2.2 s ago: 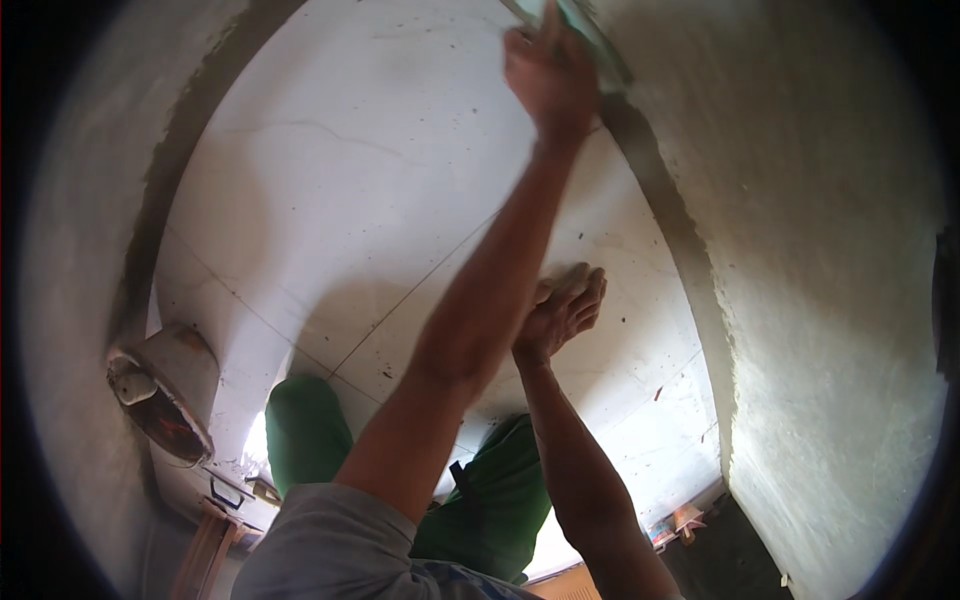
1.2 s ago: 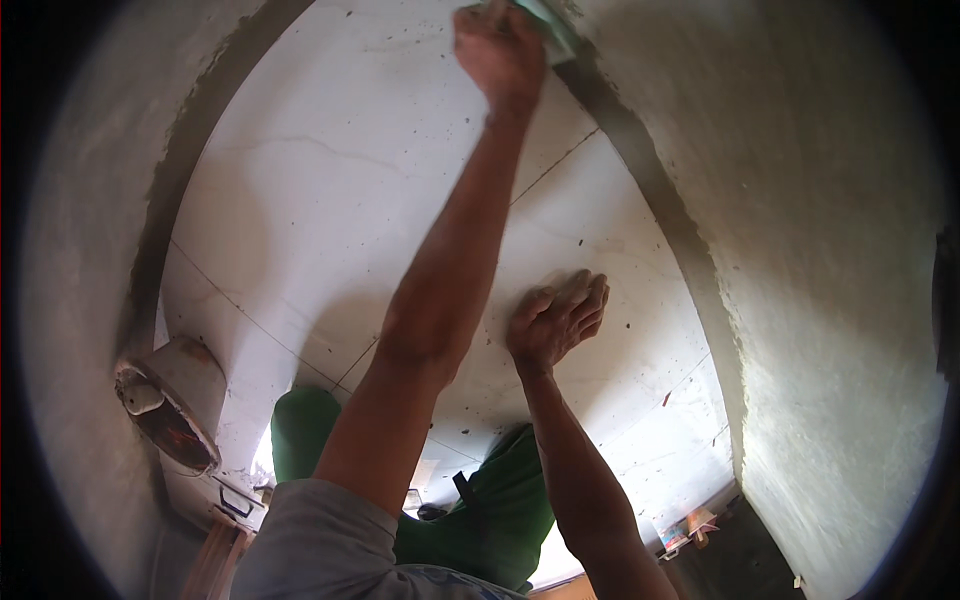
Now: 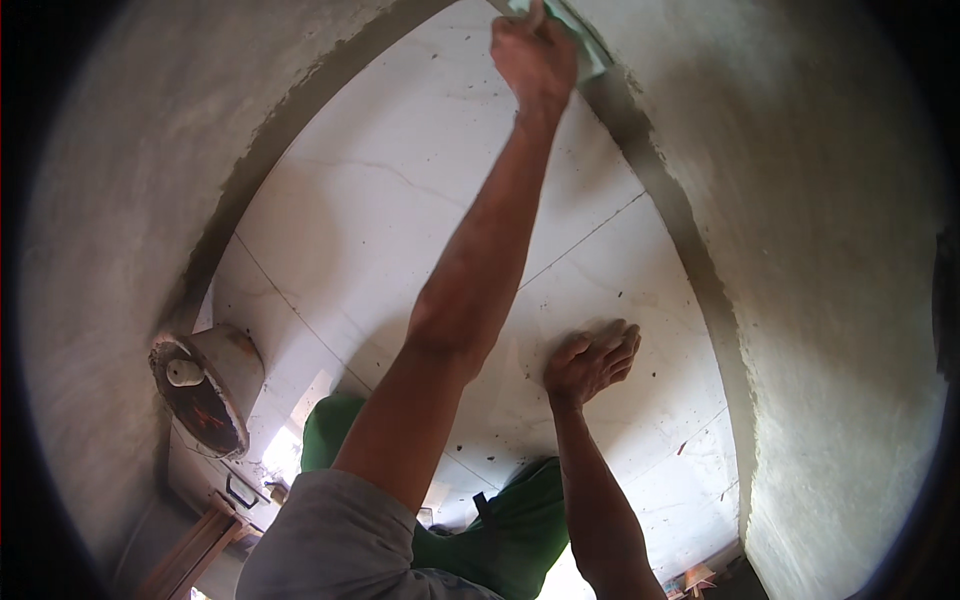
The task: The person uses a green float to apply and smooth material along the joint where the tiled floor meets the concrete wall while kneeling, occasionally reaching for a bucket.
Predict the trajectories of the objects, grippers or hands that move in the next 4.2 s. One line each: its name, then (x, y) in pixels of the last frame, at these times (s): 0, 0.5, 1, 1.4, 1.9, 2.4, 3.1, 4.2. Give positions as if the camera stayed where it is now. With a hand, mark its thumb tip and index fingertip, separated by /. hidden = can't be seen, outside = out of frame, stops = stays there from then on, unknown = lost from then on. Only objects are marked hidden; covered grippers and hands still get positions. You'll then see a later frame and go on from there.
green plastering float: (562, 34) (561, 52) (517, 13) (521, 21) (515, 9) (618, 103) (571, 76) (620, 136)
left hand: (547, 29)/(539, 8) (537, 37)/(528, 21) (509, 8)/outside (504, 4)/outside outside (615, 101)/(584, 82) (534, 25)/(534, 40) (617, 136)/(607, 138)
right hand: (584, 334)/(624, 323) (583, 334)/(624, 322) (583, 331)/(625, 319) (585, 332)/(625, 321) (585, 337)/(625, 323) (580, 333)/(622, 323) (582, 332)/(621, 318) (638, 402)/(661, 401)

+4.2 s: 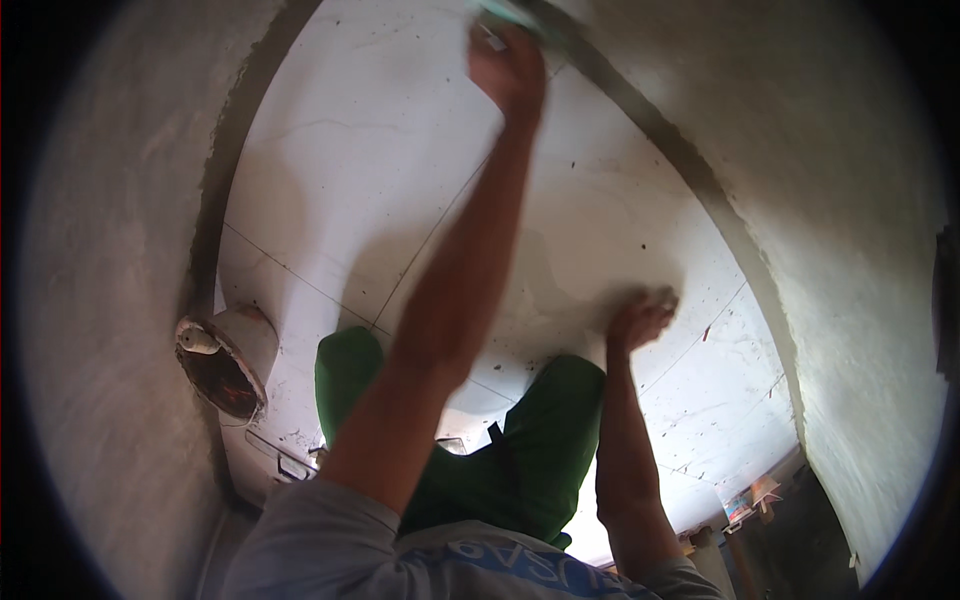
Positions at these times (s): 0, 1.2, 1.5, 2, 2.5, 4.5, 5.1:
green plastering float: (509, 19) (548, 30) (553, 31) (537, 43) (521, 24) (537, 229) (620, 424)
left hand: (502, 19)/(501, 27) (555, 47)/(538, 38) (546, 34)/(527, 22) (515, 24)/(500, 16) (508, 10)/(489, 1) (525, 256)/(523, 234) (598, 434)/(614, 411)
right hand: (645, 287)/(671, 282) (656, 332)/(681, 336) (659, 332)/(683, 337) (654, 332)/(679, 336) (652, 329)/(679, 334) (645, 324)/(680, 334) (628, 373)/(608, 351)

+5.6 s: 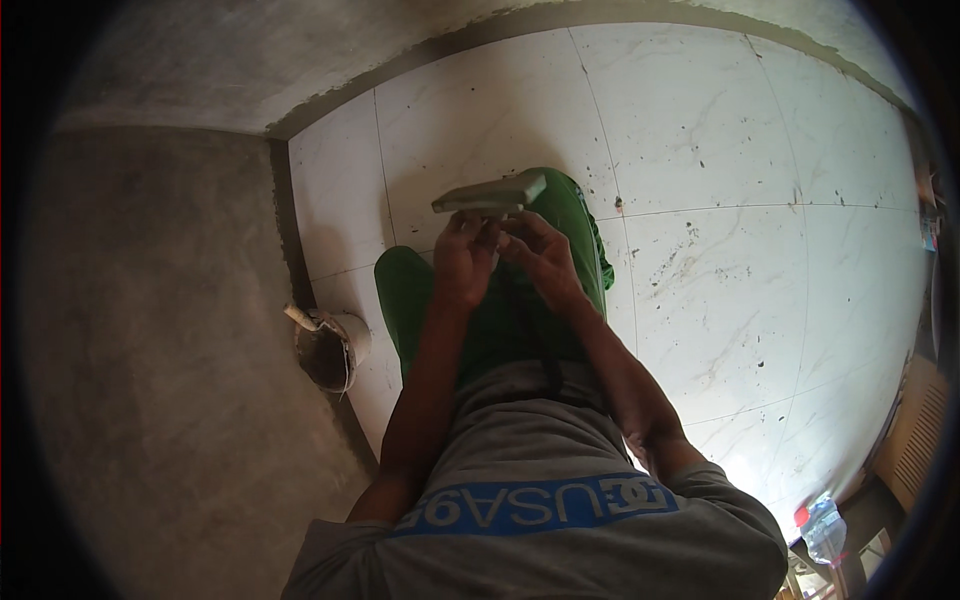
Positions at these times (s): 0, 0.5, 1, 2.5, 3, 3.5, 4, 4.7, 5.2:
green plastering float: (489, 196) (521, 163) (501, 91) (441, 48) (384, 85) (469, 55) (540, 31) (428, 132) (467, 211)
left hand: (472, 212)/(480, 199) (480, 216)/(490, 218) (375, 195)/(358, 193) unknown
right hand: (503, 241)/(502, 221) (525, 166)/(530, 164) (502, 94)/(519, 91) (446, 44)/(463, 47) (401, 75)/(413, 73) (469, 60)/(483, 59) (542, 30)/(540, 31) (432, 122)/(439, 118) (473, 194)/(467, 199)

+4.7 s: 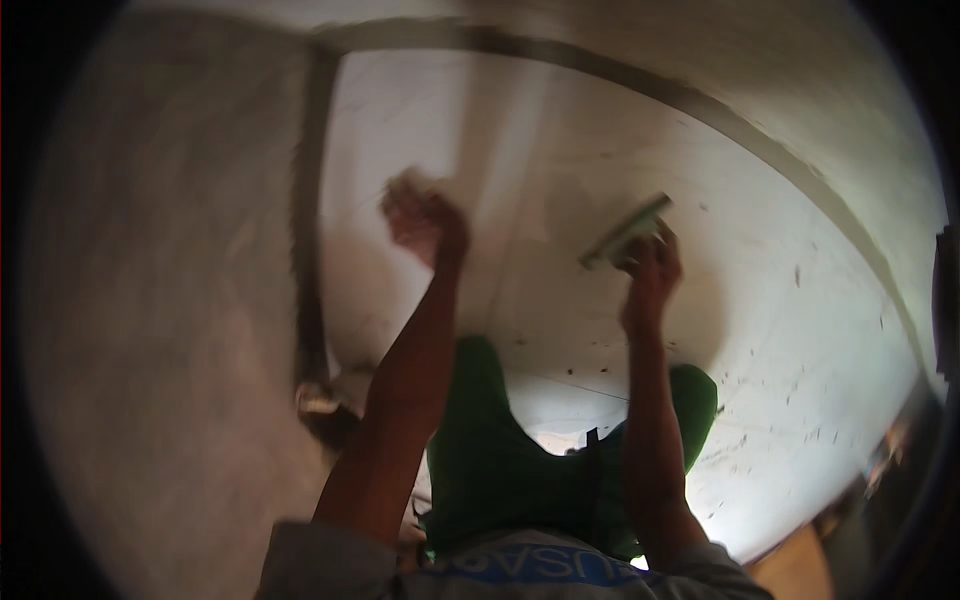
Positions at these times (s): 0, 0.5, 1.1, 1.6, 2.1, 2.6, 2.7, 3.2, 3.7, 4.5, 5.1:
green plastering float: (626, 232) (605, 357) (603, 397) (552, 292) (362, 100) (347, 86) (345, 84) (342, 101) (342, 85) (333, 77) (352, 92)
left hand: (431, 192)/(402, 176) (482, 298)/(455, 266) (559, 375)/(562, 375) (404, 262)/(375, 256) (403, 265)/(378, 271) stops
right hand: (646, 235)/(647, 217) (626, 348)/(612, 340) (592, 401)/(586, 389) (578, 267)/(553, 250) (366, 83)/(366, 88) (354, 74)/(355, 78) (351, 71)/(351, 75) (354, 81)/(358, 83) (347, 66)/(346, 72) (340, 61)/(340, 64) (356, 78)/(357, 77)

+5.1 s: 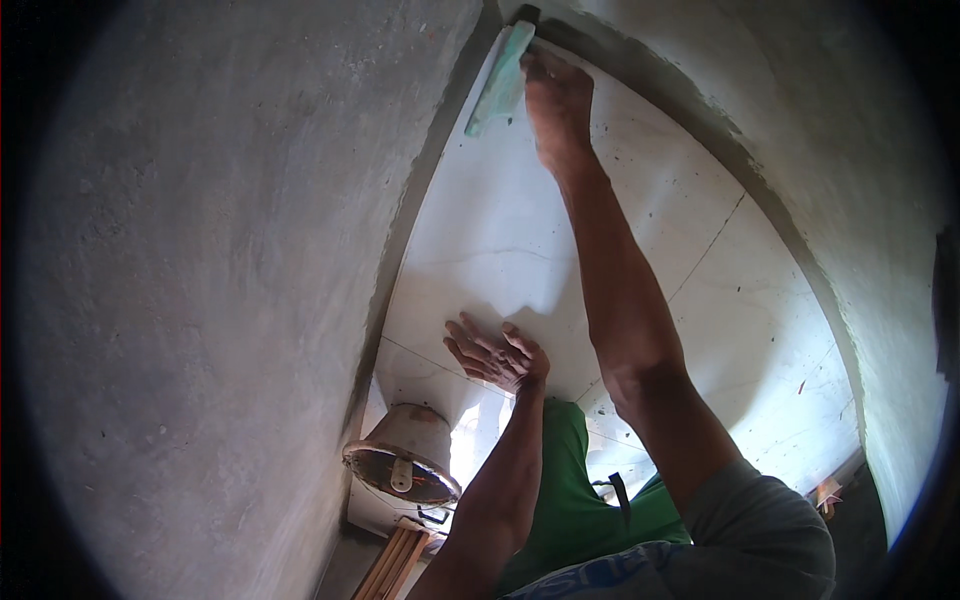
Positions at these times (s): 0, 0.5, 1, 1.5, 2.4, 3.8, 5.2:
green plastering float: (501, 76) (493, 52) (546, 137) (498, 66) (505, 67) (542, 54) (543, 38)
right hand: (520, 62)/(511, 55) (525, 16)/(518, 30) (570, 112)/(555, 98) (514, 46)/(510, 44) (522, 43)/(516, 38) (521, 70)/(511, 49) (526, 55)/(520, 37)

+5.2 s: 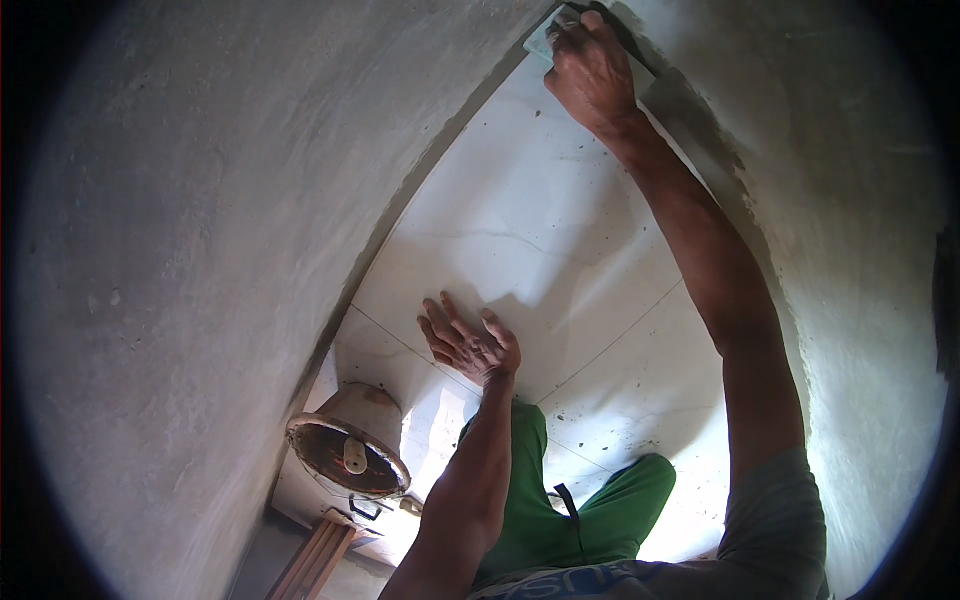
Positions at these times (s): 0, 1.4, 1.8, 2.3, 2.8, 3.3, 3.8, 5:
green plastering float: (582, 48) (577, 46) (579, 81) (573, 62) (571, 63) (589, 76) (707, 220) (703, 221)
right hand: (562, 59)/(561, 42) (561, 55)/(558, 30) (572, 100)/(563, 75) (568, 72)/(552, 44) (564, 65)/(555, 38) (577, 97)/(569, 65) (697, 237)/(698, 202) (691, 244)/(698, 212)

